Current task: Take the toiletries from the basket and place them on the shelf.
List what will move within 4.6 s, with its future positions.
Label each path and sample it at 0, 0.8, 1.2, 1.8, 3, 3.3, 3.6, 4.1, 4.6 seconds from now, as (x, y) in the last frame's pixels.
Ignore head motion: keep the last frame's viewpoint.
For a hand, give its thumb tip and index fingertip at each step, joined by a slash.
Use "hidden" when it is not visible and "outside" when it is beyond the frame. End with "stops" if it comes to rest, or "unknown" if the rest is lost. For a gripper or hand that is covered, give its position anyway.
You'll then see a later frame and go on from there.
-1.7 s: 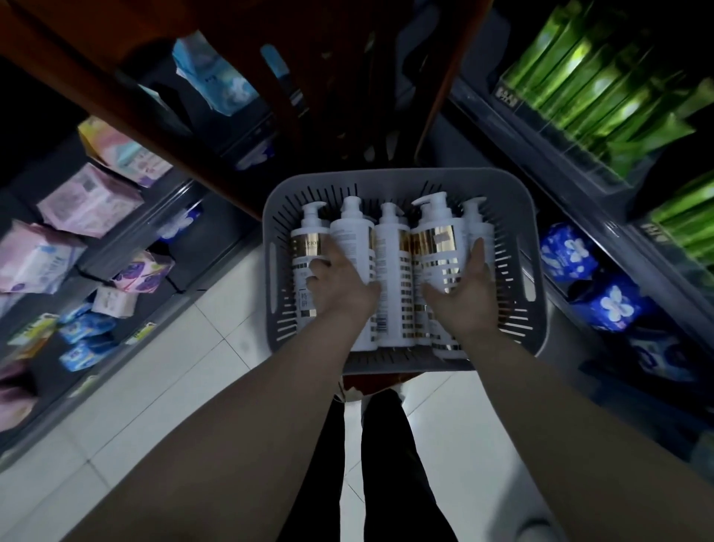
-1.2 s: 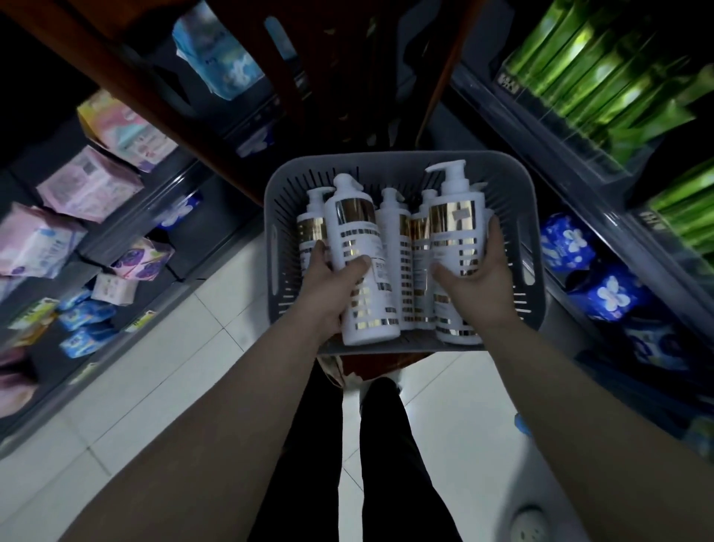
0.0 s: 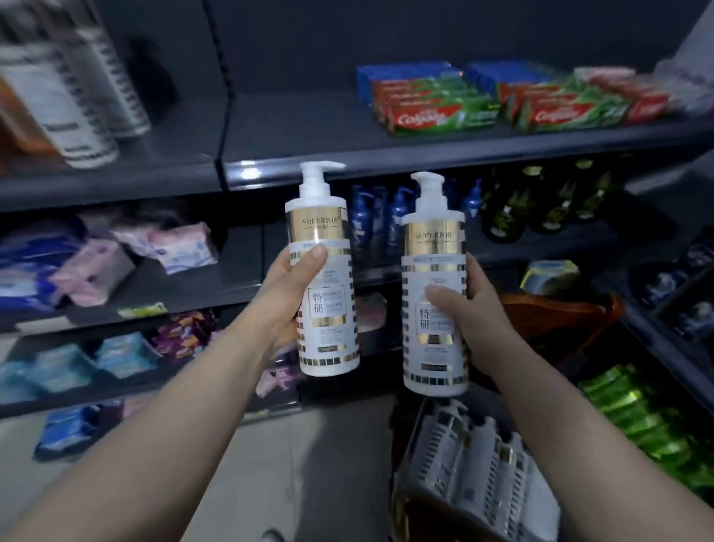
white and gold pump bottle: (322, 282) (99, 139) (61, 85) (86, 93) (144, 64) (162, 74) (149, 71) stops
white and gold pump bottle: (434, 296) (198, 64) (165, 40) (164, 57) outside outside outside outside hidden
left hand: (331, 248)/(330, 248) (70, 99)/(82, 85) (33, 35)/(35, 24) (75, 48)/(58, 35) (139, 27)/(123, 21) (157, 56)/(131, 42) (152, 71)/(115, 45) (161, 135)/(129, 83) (299, 264)/(294, 212)
right hand: (418, 290)/(434, 255) (177, 65)/(199, 20) (147, 45)/outside (141, 57)/(159, 18) outside (126, 11)/outside (112, 13)/outside (178, 110)/(200, 79) (333, 264)/(356, 224)

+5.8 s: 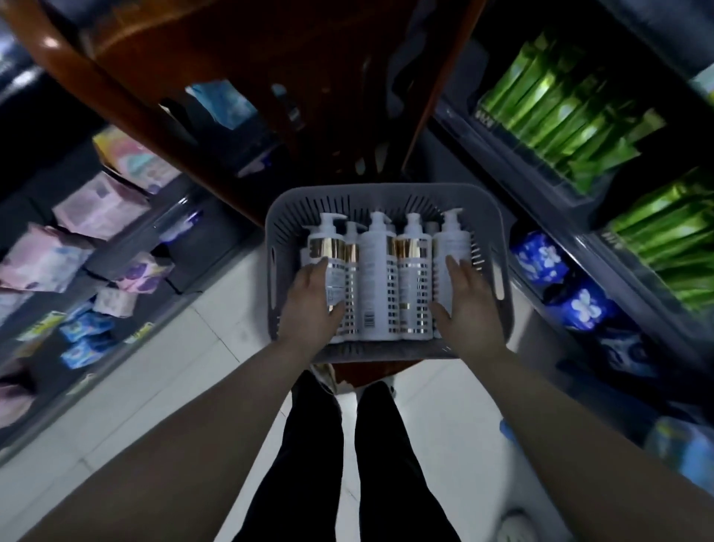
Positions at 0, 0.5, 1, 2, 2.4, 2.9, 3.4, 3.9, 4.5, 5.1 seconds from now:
white and gold pump bottle: (328, 274) (327, 280) (333, 278) (448, 280) (423, 260) (219, 242) hidden hidden hidden hidden
white and gold pump bottle: (378, 279) (378, 279) (376, 279) (375, 281) (340, 272) (29, 336) hidden hidden hidden hidden
left hand: (342, 301)/(322, 257) (344, 280)/(308, 249) (348, 271)/(323, 249) (400, 280)/(352, 243) (338, 270)/(336, 242) outside/(1, 264) unknown
right hand: (432, 301)/(449, 256) (376, 278)/(392, 241) (368, 274)/(384, 243) (434, 289)/(451, 255) (411, 271)/(427, 229) (136, 313)/(182, 177) unknown

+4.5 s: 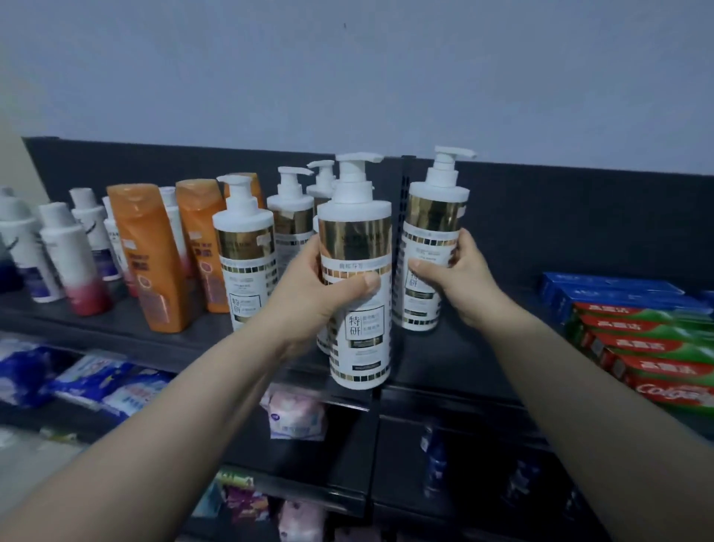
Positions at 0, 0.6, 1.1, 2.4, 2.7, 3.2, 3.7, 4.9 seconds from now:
white and gold pump bottle: (428, 251) (382, 240) (374, 246) (374, 246) (374, 246) (374, 246) (374, 246) hidden
white and gold pump bottle: (358, 288) (344, 302) (422, 321) (400, 236) (398, 236) (398, 236) (398, 236) hidden
left hand: (373, 284)/(361, 247) (358, 297)/(346, 257) (444, 315)/(410, 274) (401, 357)/(392, 329) (399, 361)/(392, 327) (440, 401)/(436, 342) outside outside
right hand: (411, 268)/(431, 235) (356, 255)/(386, 217) (412, 267)/(416, 237) (392, 254)/(403, 230) (398, 266)/(411, 233) (486, 363)/(500, 324) outside outside

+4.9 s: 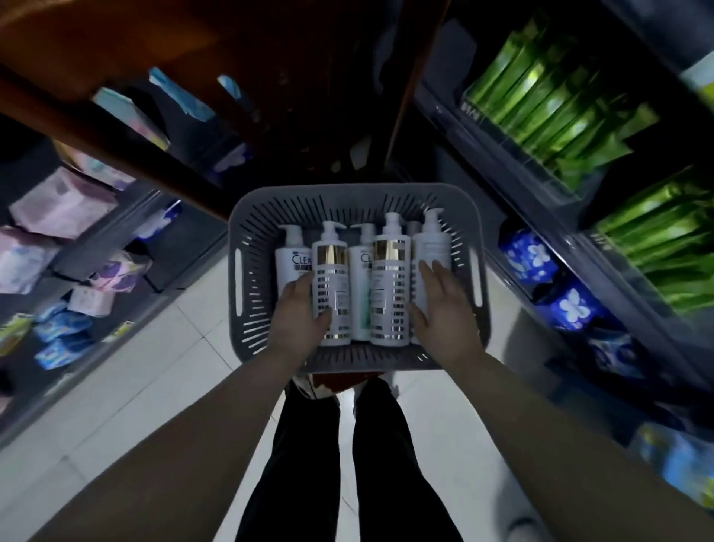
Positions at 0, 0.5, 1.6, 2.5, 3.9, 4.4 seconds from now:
white and gold pump bottle: (331, 288) (334, 290) (331, 285) (331, 287) (329, 293) (210, 324)
left hand: (329, 309)/(310, 270) (348, 262)/(322, 237) (366, 249)/(373, 248) (321, 251)/(320, 240) (348, 252)/(326, 231) (238, 223)/(194, 159)
right hand: (410, 302)/(423, 264) (381, 264)/(404, 232) (378, 254)/(396, 219) (358, 266)/(381, 242) (378, 283)/(407, 241) (351, 283)/(380, 176)

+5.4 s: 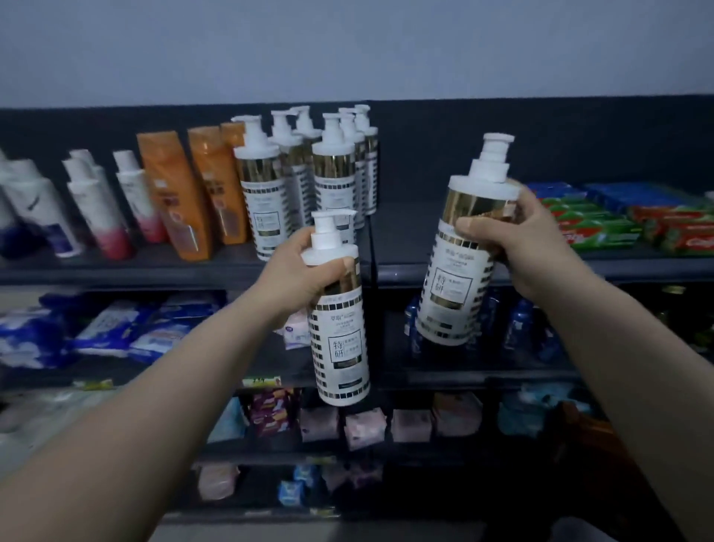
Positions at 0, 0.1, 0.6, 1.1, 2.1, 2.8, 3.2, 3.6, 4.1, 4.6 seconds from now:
white and gold pump bottle: (337, 318) (330, 300) (356, 227) (390, 205) (443, 174) (433, 172) stops
white and gold pump bottle: (465, 255) (450, 230) (423, 181) (416, 189) (406, 199) stops
left hand: (351, 260)/(337, 235) (341, 244)/(330, 219) (372, 179)/(354, 161) (404, 162)/(388, 143) (402, 161)/(394, 146) (433, 234)/(426, 207) (471, 342)/(469, 307) (539, 455)/(536, 416) outside outside
right hand: (456, 230)/(473, 186) (441, 207)/(459, 163) (414, 166)/(425, 127) (417, 168)/(426, 131) (435, 173)/(446, 149) (471, 219)/(474, 196) (540, 345)/(550, 309) (683, 528)/(704, 491) outside outside

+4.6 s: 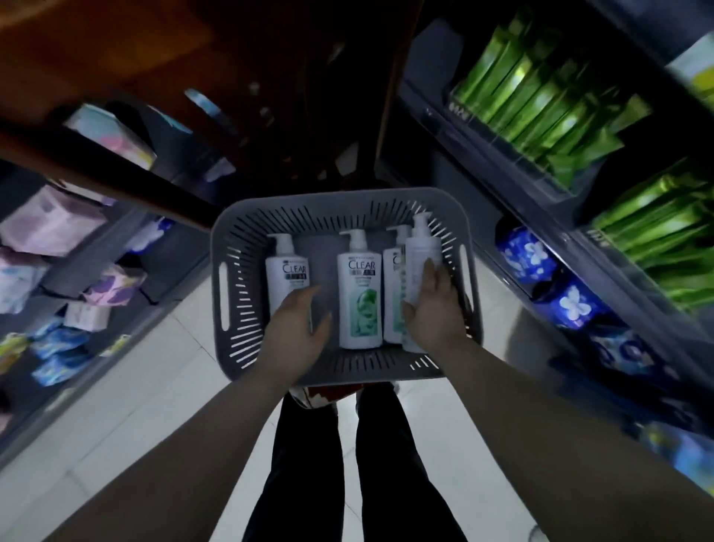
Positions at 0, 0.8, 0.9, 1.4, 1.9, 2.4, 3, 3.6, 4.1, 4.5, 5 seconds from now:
white and gold pump bottle: (422, 285) (341, 301) (333, 298) (310, 300) (290, 302) outside hidden hidden hidden hidden hidden
white and green Clear shampoo bottle: (395, 291) (395, 291) (395, 291) (395, 292) (394, 287) (185, 273) hidden hidden hidden hidden hidden
left hand: (328, 313)/(320, 283) (322, 250)/(357, 269) (319, 249)/(349, 265) (290, 256)/(318, 266) (282, 265)/(291, 256) outside unknown
right hand: (403, 298)/(434, 256) (360, 291)/(360, 276) (375, 279)/(386, 261) (371, 287)/(411, 270) (374, 292)/(405, 261) (154, 314)/(155, 171) unknown

